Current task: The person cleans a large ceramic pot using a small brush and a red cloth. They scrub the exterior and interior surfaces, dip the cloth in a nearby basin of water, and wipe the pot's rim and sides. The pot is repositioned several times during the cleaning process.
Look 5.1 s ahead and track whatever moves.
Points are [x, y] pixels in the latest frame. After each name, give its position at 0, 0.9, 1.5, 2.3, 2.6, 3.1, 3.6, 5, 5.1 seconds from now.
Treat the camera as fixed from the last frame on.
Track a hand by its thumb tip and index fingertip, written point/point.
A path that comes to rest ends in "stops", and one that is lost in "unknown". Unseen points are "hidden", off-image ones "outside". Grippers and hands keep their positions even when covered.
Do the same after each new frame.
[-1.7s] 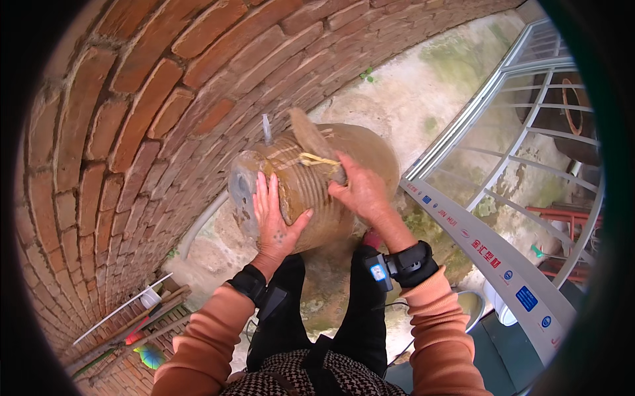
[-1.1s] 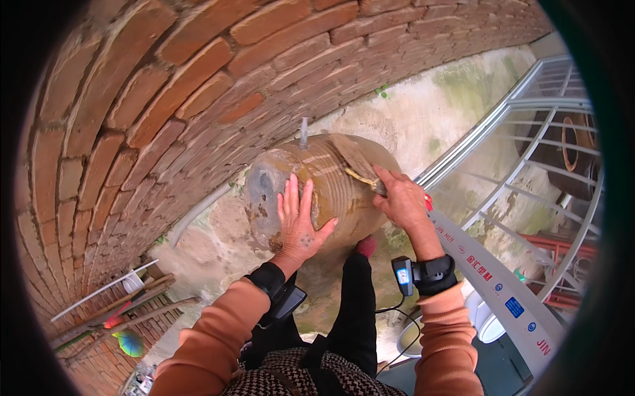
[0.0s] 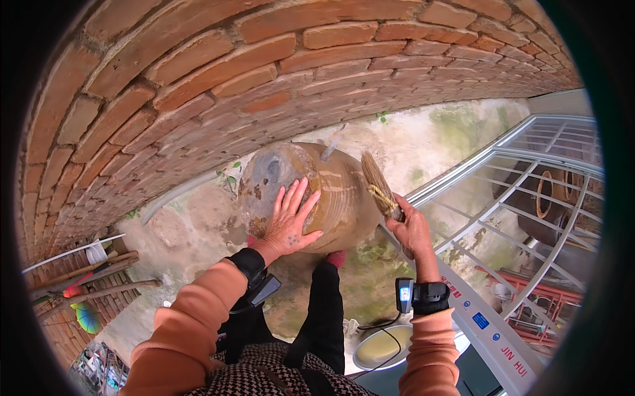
large brown ceramic pot: [322, 201] [325, 201] [332, 201] [327, 199] [326, 199] [325, 197] [328, 197] [338, 195] [336, 197]
small straw brush with yellow cord and red tassel: [381, 191] [370, 209] [372, 218] [375, 217] [365, 237] [371, 221] [368, 228] [387, 188] [389, 185]
right hand: [389, 222]/[393, 199] [364, 233]/[377, 216] [364, 234]/[373, 226] [367, 227]/[376, 221] [358, 245]/[364, 241] [366, 229]/[371, 225] [363, 234]/[367, 232] [384, 200]/[389, 197] [387, 196]/[392, 191]

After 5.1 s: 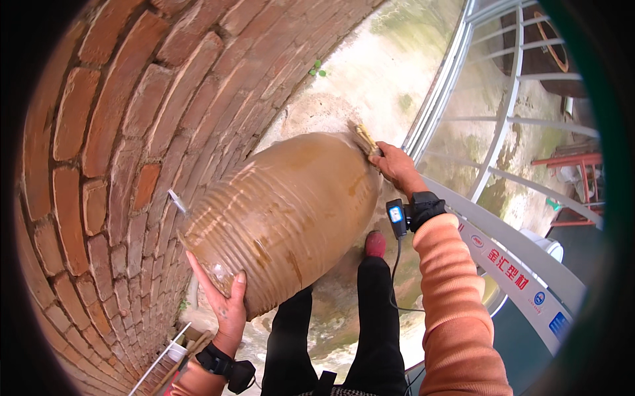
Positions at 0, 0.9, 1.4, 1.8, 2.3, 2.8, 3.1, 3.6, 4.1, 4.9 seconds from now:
large brown ceramic pot: [283, 220] [278, 218] [285, 230] [287, 231] [284, 236] [284, 234] [287, 233] [290, 231] [287, 230] [267, 231]
small straw brush with yellow cord and red tassel: [366, 142] [370, 149] [372, 139] [363, 136] [349, 140] [379, 152] [383, 151] [376, 146] [373, 138] [342, 115]
left hand: [242, 275]/[189, 252] [261, 297]/[207, 265] [280, 319]/[222, 288] [285, 321]/[221, 293] [271, 330]/[212, 302] [275, 323]/[215, 297] [278, 320]/[220, 297] [279, 316]/[224, 302] [263, 302]/[217, 296] [251, 307]/[207, 301]
right hand: [372, 157]/[377, 145] [377, 154]/[380, 146] [380, 143]/[382, 137] [370, 142]/[371, 130] [352, 144]/[353, 136] [377, 153]/[380, 146] [386, 155]/[389, 145] [384, 153]/[383, 146] [376, 141]/[376, 133] [348, 122]/[348, 115]

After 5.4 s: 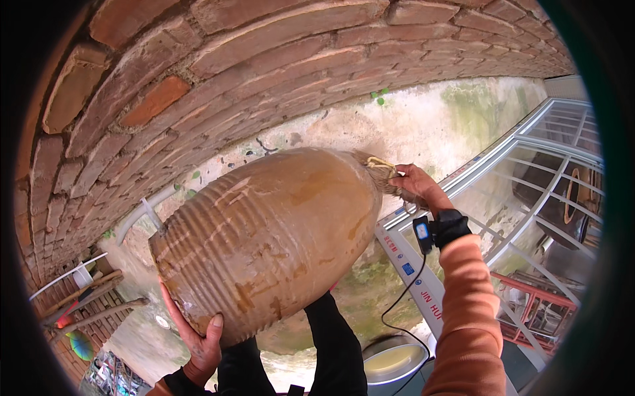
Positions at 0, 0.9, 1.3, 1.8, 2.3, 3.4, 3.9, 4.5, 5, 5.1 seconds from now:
large brown ceramic pot: [266, 241] [273, 245] [276, 244] [276, 243] [276, 242] [287, 248] [288, 246] [297, 245] stops
small straw brush with yellow cord and red tassel: [383, 175] [413, 175] [409, 182] [398, 175] [387, 160] [374, 249] [376, 236] [360, 250] [358, 261] [372, 259]
right hand: [386, 179]/[388, 170] [411, 181]/[416, 178] [411, 185]/[411, 185] [402, 185]/[403, 181] [393, 170]/[396, 165] [372, 260]/[378, 259] [370, 251]/[376, 245] [357, 265]/[362, 259] [354, 273]/[359, 267] [365, 272]/[370, 265]

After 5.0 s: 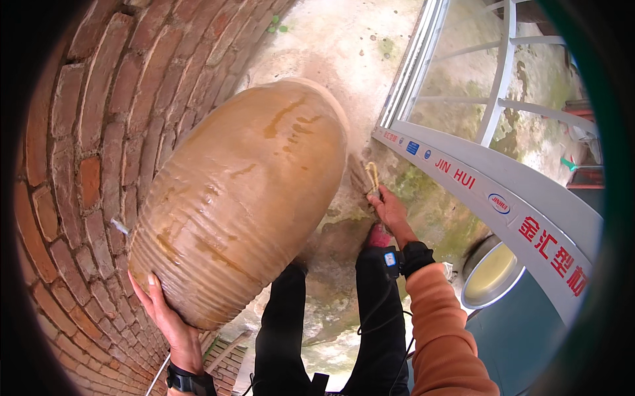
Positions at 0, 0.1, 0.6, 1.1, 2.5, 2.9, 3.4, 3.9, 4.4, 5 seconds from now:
large brown ceramic pot: [238, 201] [239, 200] [235, 199] [236, 203] [232, 215] [231, 214] [229, 213] [231, 215] [213, 225] [227, 214]
small straw brush with yellow cord and red tassel: [366, 180] [375, 169] [372, 167] [359, 119] [300, 158] [283, 157] [260, 159] [219, 169] [214, 167] [310, 180]
left hand: [147, 278]/[133, 268] [145, 276]/[133, 267] [140, 272]/[132, 263] [147, 282]/[145, 273] [184, 279]/[194, 272] [187, 276]/[198, 270] [190, 272]/[201, 267] [201, 275]/[213, 278] [207, 249]/[176, 236] [234, 246]/[188, 212]
right hand: [368, 196]/[374, 187] [374, 188]/[379, 177] [377, 186]/[384, 173] [358, 136]/[363, 133] [285, 176]/[293, 173] [267, 179]/[278, 167] [251, 183]/[265, 165] [228, 200]/[235, 177] [225, 200]/[235, 173] [305, 189]/[306, 185]

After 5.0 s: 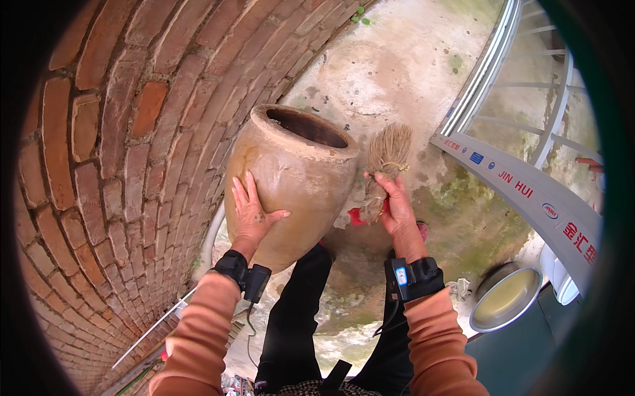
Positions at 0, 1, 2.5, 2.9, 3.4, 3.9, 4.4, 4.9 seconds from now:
small straw brush with yellow cord and red tassel: [385, 166] [284, 100] [317, 169] [397, 168] [390, 179] [348, 212] [351, 203] [365, 188]
right hand: [381, 174]/[378, 171] [292, 97]/[289, 107] [353, 206]/[340, 178] [418, 196]/[410, 172] [399, 207]/[407, 185] [360, 248]/[370, 216] [362, 231]/[372, 206] [369, 208]/[378, 193]

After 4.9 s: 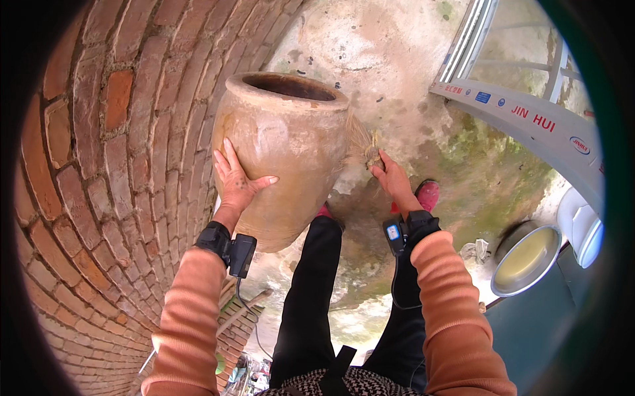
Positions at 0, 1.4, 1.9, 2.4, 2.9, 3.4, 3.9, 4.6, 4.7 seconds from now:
large brown ceramic pot: [280, 156] [279, 153] [274, 151] [257, 160] [251, 169] [252, 179] [259, 172] stops
small straw brush with yellow cord and red tassel: [365, 147] [364, 133] [367, 124] [365, 64] [266, 48] [239, 91] [285, 85] [290, 103] [311, 95]
left hand: [275, 183]/[222, 140] [283, 184]/[230, 142] [285, 186]/[234, 141] [293, 183]/[245, 139] [298, 179]/[254, 134] [290, 184]/[253, 143] [285, 188]/[238, 151] [276, 177]/[230, 145] [280, 175]/[234, 142]
right hand: [371, 167]/[380, 150] [362, 143]/[369, 135] [364, 135]/[371, 129] [371, 81]/[378, 80] [270, 70]/[287, 53] [249, 92]/[260, 70] [315, 106]/[323, 80] [323, 131]/[330, 98] [341, 133]/[349, 104]

